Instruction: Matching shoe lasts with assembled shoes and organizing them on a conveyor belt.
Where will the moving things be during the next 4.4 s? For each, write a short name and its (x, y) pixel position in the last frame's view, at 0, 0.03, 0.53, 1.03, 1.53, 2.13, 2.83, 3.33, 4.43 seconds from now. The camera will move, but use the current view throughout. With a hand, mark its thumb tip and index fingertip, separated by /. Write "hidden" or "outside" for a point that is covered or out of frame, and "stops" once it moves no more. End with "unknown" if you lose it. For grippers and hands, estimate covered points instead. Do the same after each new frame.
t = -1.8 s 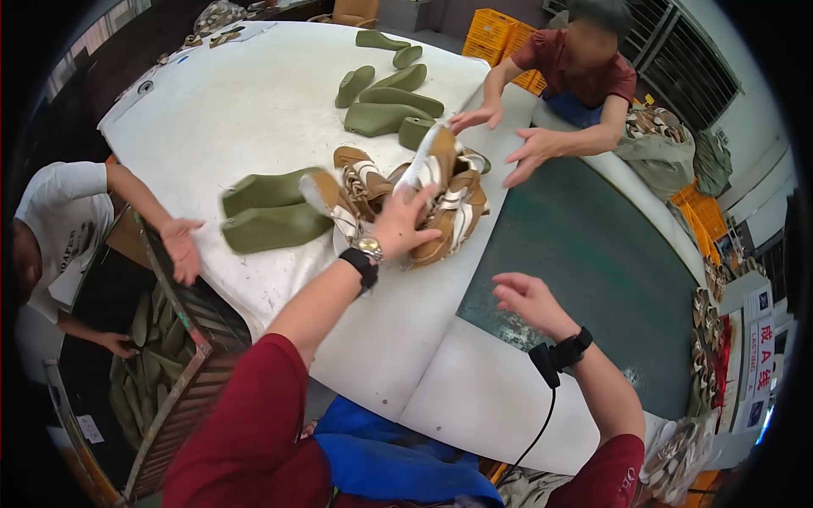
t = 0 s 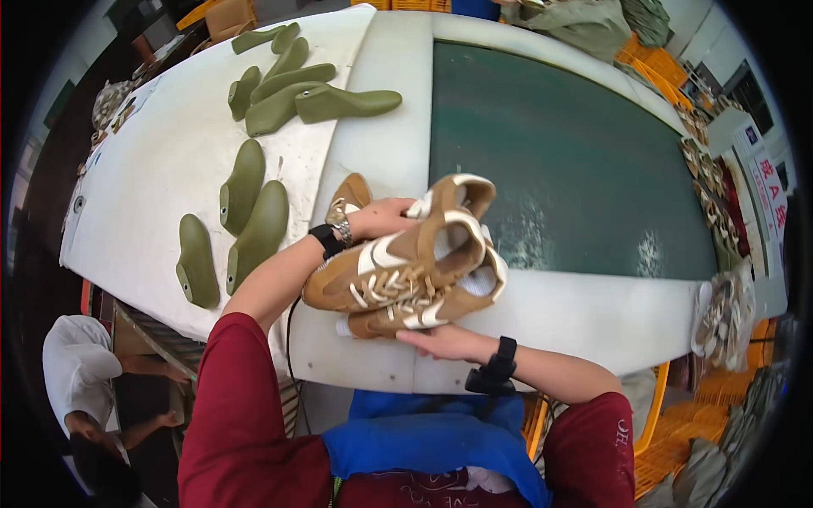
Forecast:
brown sneaker with white stripes: (347, 203) (354, 208) (412, 279) (388, 286) (394, 274) (339, 265) stops
brown sneaker with white stripes: (396, 264) (400, 274) (446, 365) (450, 350) (495, 327) (510, 326) (580, 288) (592, 275) (654, 331)
brown sneaker with white stripes: (426, 309) (433, 319) (458, 414) (459, 407) (457, 396) (467, 402) (526, 336) (469, 321) (461, 292)
brown sneaker with white stripes: hidden hidden hidden hidden hidden hidden (542, 356) (505, 303) (505, 303)
brown sneaker with white stripes: hidden hidden hidden hidden hidden hidden (559, 376) (551, 351) (551, 351)
brown sneaker with white stripes: (455, 201) (464, 210) (528, 323) (546, 361) (557, 386) (569, 383) (590, 357) (605, 347) (605, 347)
left hand: (417, 218)/(419, 209) (426, 230)/(428, 221) (480, 340)/(483, 318) (359, 290)/(361, 249) (374, 289)/(364, 250) (413, 423)/(406, 398) (545, 306)/(538, 258) (453, 279)/(433, 249) (448, 332)/(447, 290)
right hand: (396, 335)/(396, 328) (402, 349)/(400, 340) (545, 434)/(533, 425) (520, 347)/(503, 337) (543, 361)/(532, 349) (565, 353)/(562, 343) (601, 335)/(590, 336) (602, 306)/(621, 271) (674, 379)/(666, 357)

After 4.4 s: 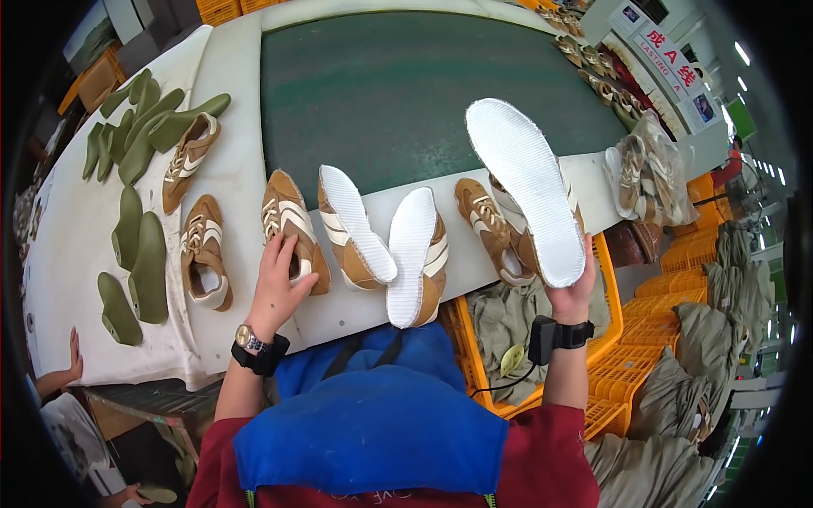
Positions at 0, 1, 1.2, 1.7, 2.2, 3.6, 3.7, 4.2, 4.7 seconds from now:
brown sneaker with white stripes: (206, 251) (194, 273) (197, 287) stops
brown sneaker with white stripes: (531, 193) (213, 224) (238, 253) (236, 276) stops
brown sneaker with white stripes: (293, 231) (254, 253) (254, 253) (270, 240) (278, 259) stops
brown sneaker with white stripes: (353, 229) (353, 229) (353, 229) (345, 222) (352, 267) (350, 265) (350, 263) (364, 259) (382, 251)
brown sneaker with white stripes: (417, 258) (417, 258) (417, 258) (417, 258) (425, 253) (432, 244) stops
brown sneaker with white stripes: (493, 231) (493, 231) (493, 231) (493, 231) (493, 231) (492, 230) (493, 232) (517, 225) (509, 210)
left hand: (309, 277)/(289, 237) (219, 319)/(208, 310) (232, 336)/(221, 325) (307, 299)/(299, 264) (319, 337)/(320, 300) (375, 335)/(368, 316) (375, 330)/(368, 316) (379, 326)/(376, 311) (378, 303)/(374, 272)
right hand: (589, 236)/(564, 216) (228, 299)/(232, 283) (243, 323)/(250, 312) (366, 279)/(357, 234) (397, 295)/(391, 272) (519, 285)/(522, 266) (517, 288)/(523, 272) (510, 285)/(522, 270) (528, 258)/(524, 248)

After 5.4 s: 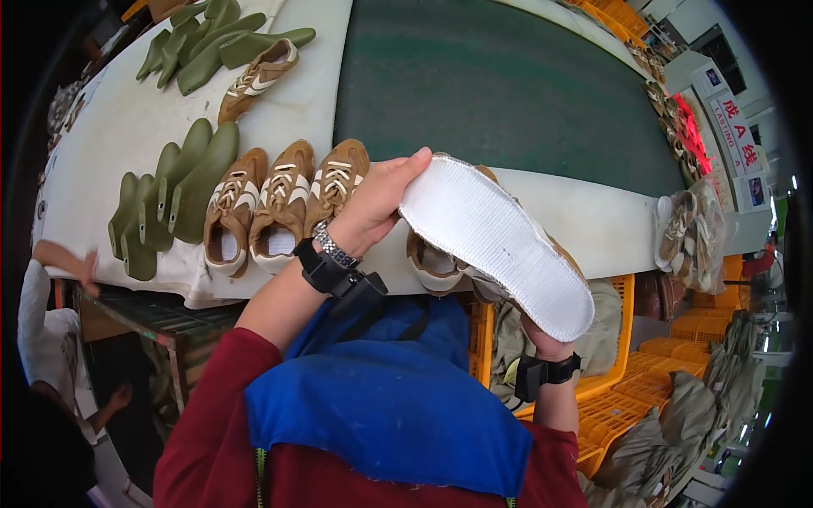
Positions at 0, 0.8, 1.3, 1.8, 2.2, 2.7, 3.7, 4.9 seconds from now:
brown sneaker with white stripes: (335, 184) (335, 184) (335, 184) (335, 184) (335, 184) (345, 205) (492, 217) hidden
brown sneaker with white stripes: (434, 260) (434, 260) (434, 260) (466, 219) (583, 206) (599, 198) (547, 220) (547, 220)
brown sneaker with white stripes: (490, 231) (490, 231) (489, 225) (518, 224) (565, 270) (585, 256) (581, 238) (581, 238)
brown sneaker with white stripes: (498, 244) (325, 178) (229, 212) stops
left hand: (428, 151)/(444, 169) (286, 223)/(297, 180) (197, 215)/(172, 197) (447, 305)/(467, 260) (391, 261)/(399, 230) (351, 276)/(344, 251) (435, 272)/(442, 229) (212, 252)/(183, 230)
right hand: (555, 292)/(539, 272) (411, 306)/(406, 264) (484, 268)/(491, 244) (502, 283)/(487, 255) (591, 273)/(582, 252) (594, 266)/(592, 250) (479, 272)/(486, 227) (325, 128)/(317, 125)

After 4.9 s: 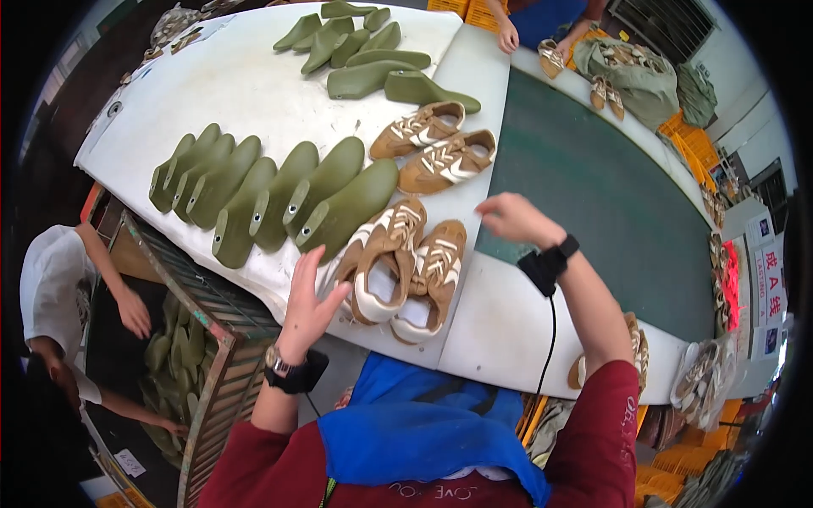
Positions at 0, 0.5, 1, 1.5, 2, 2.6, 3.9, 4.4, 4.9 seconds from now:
brown sneaker with white stripes: (387, 260) (387, 260) (387, 260) (387, 260) (387, 260) (387, 260) (414, 276) (420, 275) (471, 287)
brown sneaker with white stripes: (417, 131) (417, 131) (417, 131) (417, 131) (420, 134) (566, 191) (611, 363) (631, 349) (633, 355)
brown sneaker with white stripes: (447, 161) (466, 177) (575, 260) (479, 304) (485, 331) stops
left hand: (345, 288)/(318, 249) (326, 293)/(317, 270) (344, 280)/(344, 256) (320, 282)/(317, 259) (302, 298)/(298, 280) (315, 299)/(315, 280) (386, 275)/(375, 253) (393, 334)/(408, 309) (362, 272)/(413, 269)
right hand: (490, 221)/(479, 212) (498, 199)/(508, 195) (605, 291)/(582, 280) (466, 346)/(467, 339) (457, 144)/(446, 120) (593, 219)/(584, 237) (611, 373)/(619, 364) (605, 351)/(614, 333) (574, 266)/(561, 246)

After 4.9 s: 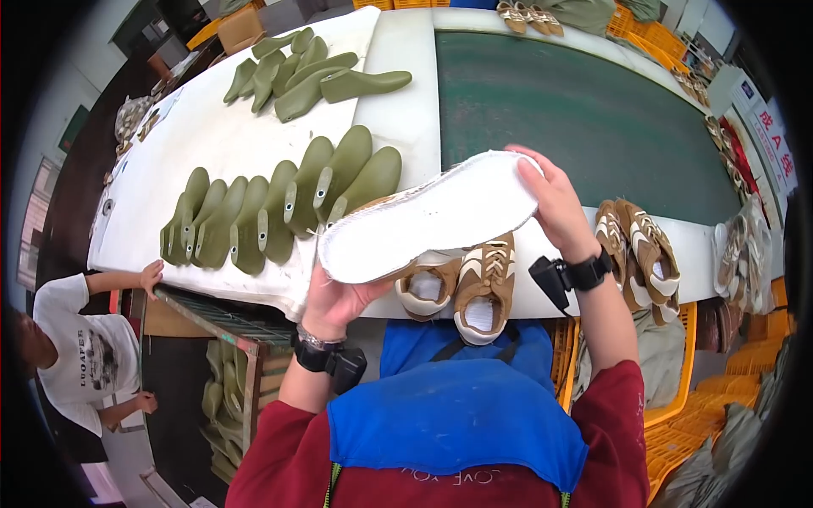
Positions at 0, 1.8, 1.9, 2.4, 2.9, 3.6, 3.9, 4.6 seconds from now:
brown sneaker with white stripes: (335, 236) (335, 236) (335, 236) (386, 233) (326, 172) (380, 232) (379, 227) (401, 17)
brown sneaker with white stripes: (428, 284) (428, 284) (428, 284) (428, 284) (428, 284) (436, 251) (435, 249) (401, 48)
brown sneaker with white stripes: (426, 218) (442, 246) (445, 247) (438, 250) (464, 225) (535, 219) (526, 226) (534, 251)
brown sneaker with white stripes: (485, 287) (485, 287) (485, 287) (485, 287) (485, 287) (558, 251) (561, 245) (571, 260)
left hand: (327, 237)/(370, 221) (422, 311)/(412, 264) (428, 309)/(409, 261) (379, 295)/(368, 253) (267, 220)/(298, 200) (403, 294)/(411, 281) (402, 294)/(394, 280) (379, 52)/(381, 49)
right hand: (518, 164)/(505, 154) (456, 311)/(432, 270) (447, 317)/(437, 280) (427, 308)/(433, 280) (470, 265)/(468, 250) (532, 258)/(531, 238) (524, 268)/(525, 251) (536, 300)/(530, 285)

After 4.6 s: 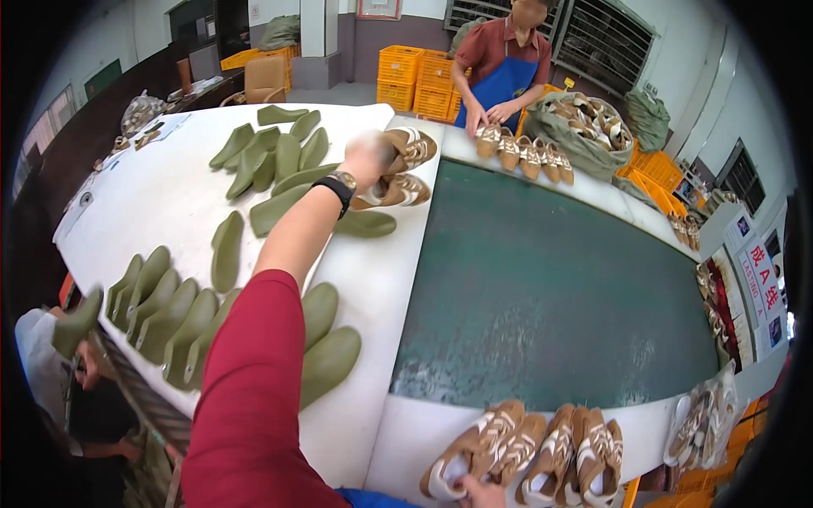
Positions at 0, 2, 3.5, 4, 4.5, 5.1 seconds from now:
brown sneaker with white stripes: (404, 149) (415, 161) (415, 161) hidden hidden hidden
left hand: (367, 184)/(372, 181) (359, 170)/(362, 156) (278, 407)/(253, 350) (238, 387)/(218, 332) (159, 406)/(143, 365) (298, 351)/(284, 313)
right hand: (462, 494)/(459, 483) (463, 479)/(471, 465) unknown

